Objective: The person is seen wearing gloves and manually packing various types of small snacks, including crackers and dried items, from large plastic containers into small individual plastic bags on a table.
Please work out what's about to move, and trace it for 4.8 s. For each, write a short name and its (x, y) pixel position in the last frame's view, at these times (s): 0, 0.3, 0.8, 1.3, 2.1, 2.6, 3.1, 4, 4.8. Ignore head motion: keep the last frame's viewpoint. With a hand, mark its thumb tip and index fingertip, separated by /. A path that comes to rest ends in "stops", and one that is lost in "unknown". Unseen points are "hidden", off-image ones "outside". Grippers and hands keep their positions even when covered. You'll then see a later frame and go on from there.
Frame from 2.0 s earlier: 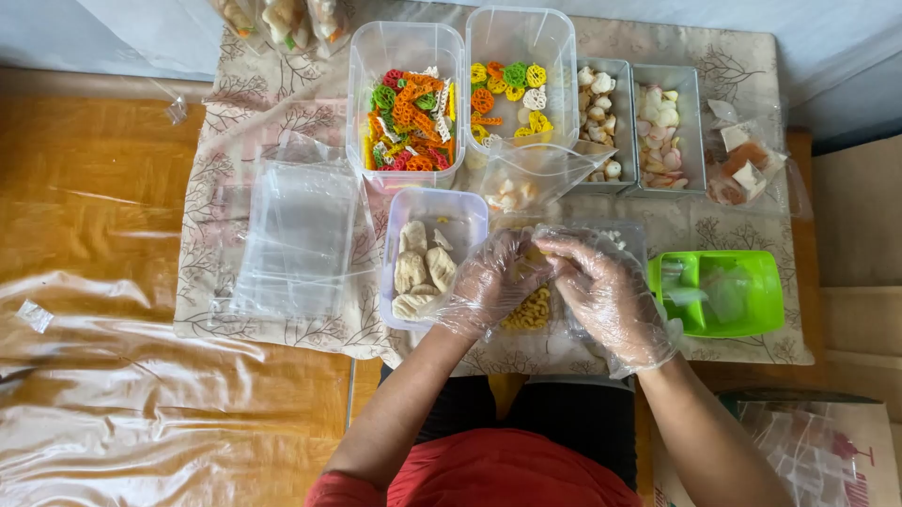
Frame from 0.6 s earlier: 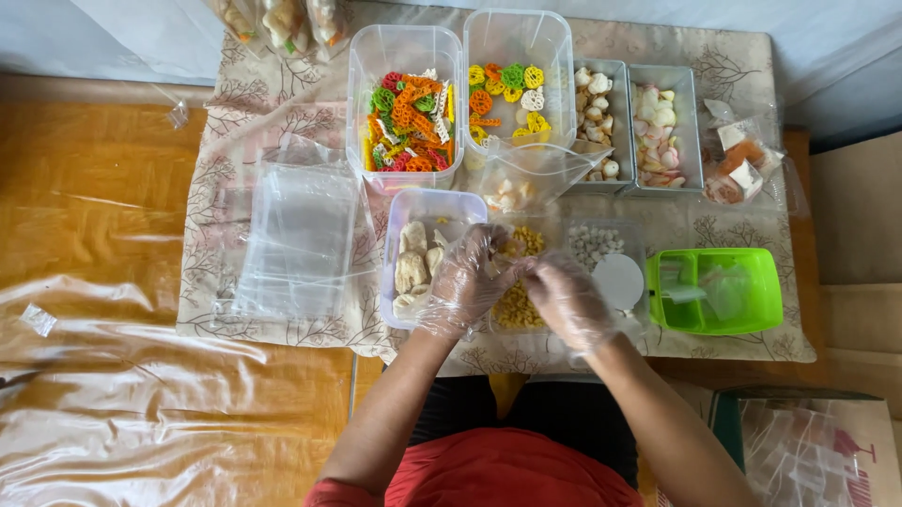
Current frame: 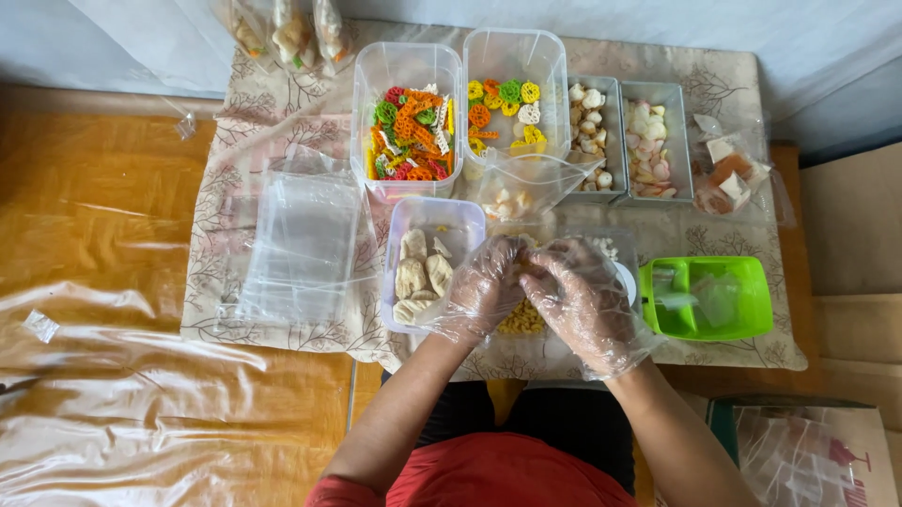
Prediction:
left hand: (530, 278)/(526, 257) (545, 265)/(523, 246) (548, 276)/(532, 251) (538, 270)/(530, 227) (559, 273)/(541, 257) (536, 270)/(525, 256) (549, 275)/(531, 262) (539, 276)/(529, 250) (533, 276)/(523, 250)
right hand: (524, 281)/(534, 263) (540, 254)/(539, 241) (529, 279)/(526, 269) (529, 281)/(525, 265) (537, 282)/(540, 260) (535, 285)/(530, 256) (529, 288)/(530, 271) (538, 281)/(545, 269) (536, 285)/(548, 266)

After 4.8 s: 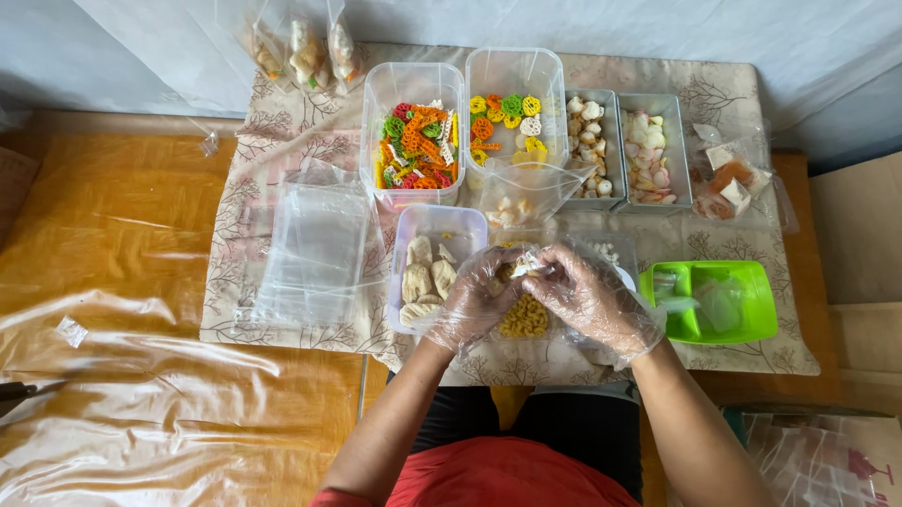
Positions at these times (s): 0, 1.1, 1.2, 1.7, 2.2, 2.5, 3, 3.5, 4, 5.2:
small clear bag of yellow macaroni: (523, 265) (519, 267) (518, 269) (519, 267) (518, 269) (511, 260) (509, 262) (512, 265) (519, 256) (524, 297)
left hand: (530, 276)/(521, 251) (525, 278)/(514, 256) (526, 280)/(518, 257) (531, 278)/(519, 256) (527, 279)/(518, 253) (524, 273)/(510, 252) (534, 274)/(515, 248) (539, 275)/(525, 252) (524, 261)/(519, 254) (544, 318)/(536, 293)
right hand: (532, 283)/(542, 265) (520, 282)/(531, 264) (524, 280)/(531, 265) (527, 283)/(537, 270) (524, 280)/(537, 273) (531, 268)/(541, 266) (520, 271)/(522, 261) (528, 268)/(526, 263) (536, 270)/(538, 246) (535, 298)/(538, 291)

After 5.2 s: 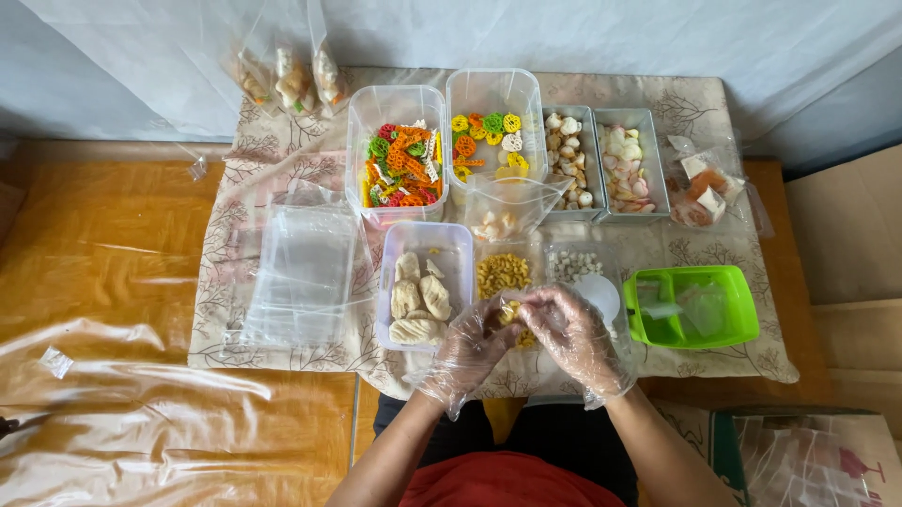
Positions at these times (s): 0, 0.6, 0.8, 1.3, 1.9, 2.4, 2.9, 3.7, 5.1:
small clear bag of yellow macaroni: (509, 308) (570, 195) (535, 173) (513, 194) hidden hidden hidden hidden hidden
left hand: (529, 329)/(521, 304) (488, 217)/(499, 179) (493, 215)/(497, 179) (498, 215)/(498, 191) (470, 199)/(465, 167) (477, 198)/(475, 192) (472, 199)/(468, 188) (454, 302)/(457, 292) (459, 309)/(461, 298)
right hand: (519, 310)/(522, 302) (590, 201)/(595, 186) (571, 173)/(576, 164) (530, 181)/(533, 174) (558, 188)/(556, 178) (555, 189)/(553, 182) (562, 201)/(571, 172) (705, 321)/(714, 299) (672, 301)/(673, 294)

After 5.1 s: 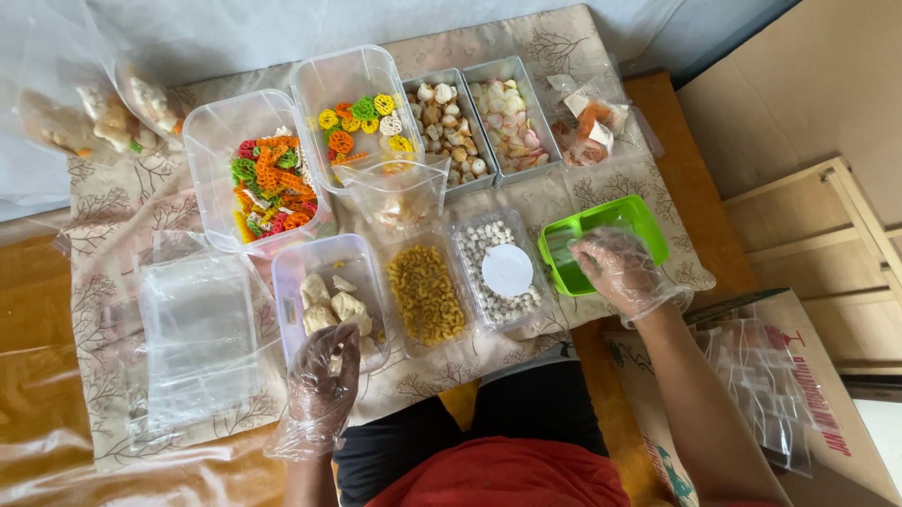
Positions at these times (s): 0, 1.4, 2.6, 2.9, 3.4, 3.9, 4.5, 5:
small clear zip bag: hidden (609, 241) (618, 234) (595, 243) (435, 291) (435, 294) (424, 300) (416, 306)
left hand: (352, 336)/(347, 326) (358, 337)/(362, 325) (348, 341)/(348, 325) (341, 328)/(345, 318) (424, 295)/(414, 284) (421, 292)/(419, 294) (417, 297)/(415, 303) (403, 296)/(407, 301)
right hand: (576, 253)/(576, 247) (606, 256)/(612, 241) (642, 241)/(637, 217) (605, 247)/(611, 235) (451, 311)/(450, 300) (448, 293)/(452, 285) (437, 305)/(441, 295) (427, 308)/(433, 310)

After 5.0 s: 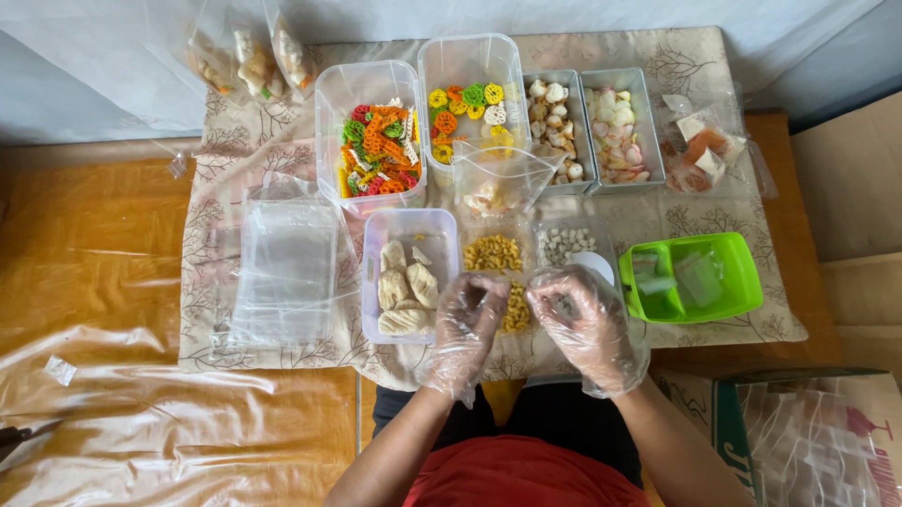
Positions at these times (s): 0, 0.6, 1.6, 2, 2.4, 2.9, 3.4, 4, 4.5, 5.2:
small clear zip bag: (517, 286) (518, 283) (520, 281) (517, 279) (518, 279) (522, 275) (529, 283) (527, 289) (538, 291) (538, 303)
left hand: (506, 274)/(507, 279) (524, 282)/(520, 282) (525, 280)/(518, 275) (530, 282)/(523, 282) (532, 279)/(529, 281) (524, 280)/(521, 281) (528, 287)/(526, 293) (532, 296)/(524, 309) (540, 311)/(535, 274) (528, 311)/(518, 278)
right hand: (529, 290)/(537, 292) (525, 291)/(532, 274) (521, 294)/(518, 267) (514, 301)/(510, 271) (523, 295)/(521, 268) (533, 289)/(533, 267) (535, 288)/(532, 272) (535, 304)/(533, 309) (544, 321)/(545, 310) (536, 315)/(542, 307)

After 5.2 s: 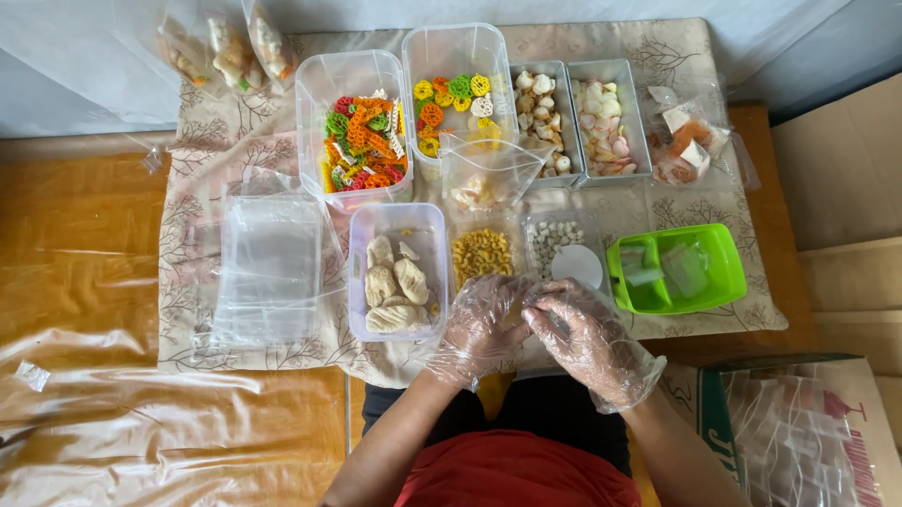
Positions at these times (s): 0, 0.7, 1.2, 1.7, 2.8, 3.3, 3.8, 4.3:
small clear zip bag: (527, 297) (509, 287) (516, 284) (512, 282) (535, 275) (544, 271) (553, 261) (560, 255)
clear clamshell lid with round white label: (574, 266) (572, 266) (633, 251) (635, 245) (684, 234) stops
left hand: (517, 306)/(506, 273) (531, 307)/(505, 268) (542, 298)/(522, 270) (534, 295)/(511, 262) (557, 292)/(533, 256) (560, 286)/(540, 252) (558, 266)/(543, 230) (579, 272)/(571, 239)
right hand: (525, 310)/(531, 302) (537, 313)/(589, 244) (687, 295)/(665, 282) (639, 269)/(650, 240) (551, 282)/(537, 239) (547, 268)/(542, 258) (592, 255)/(594, 235) (584, 262)/(579, 239)

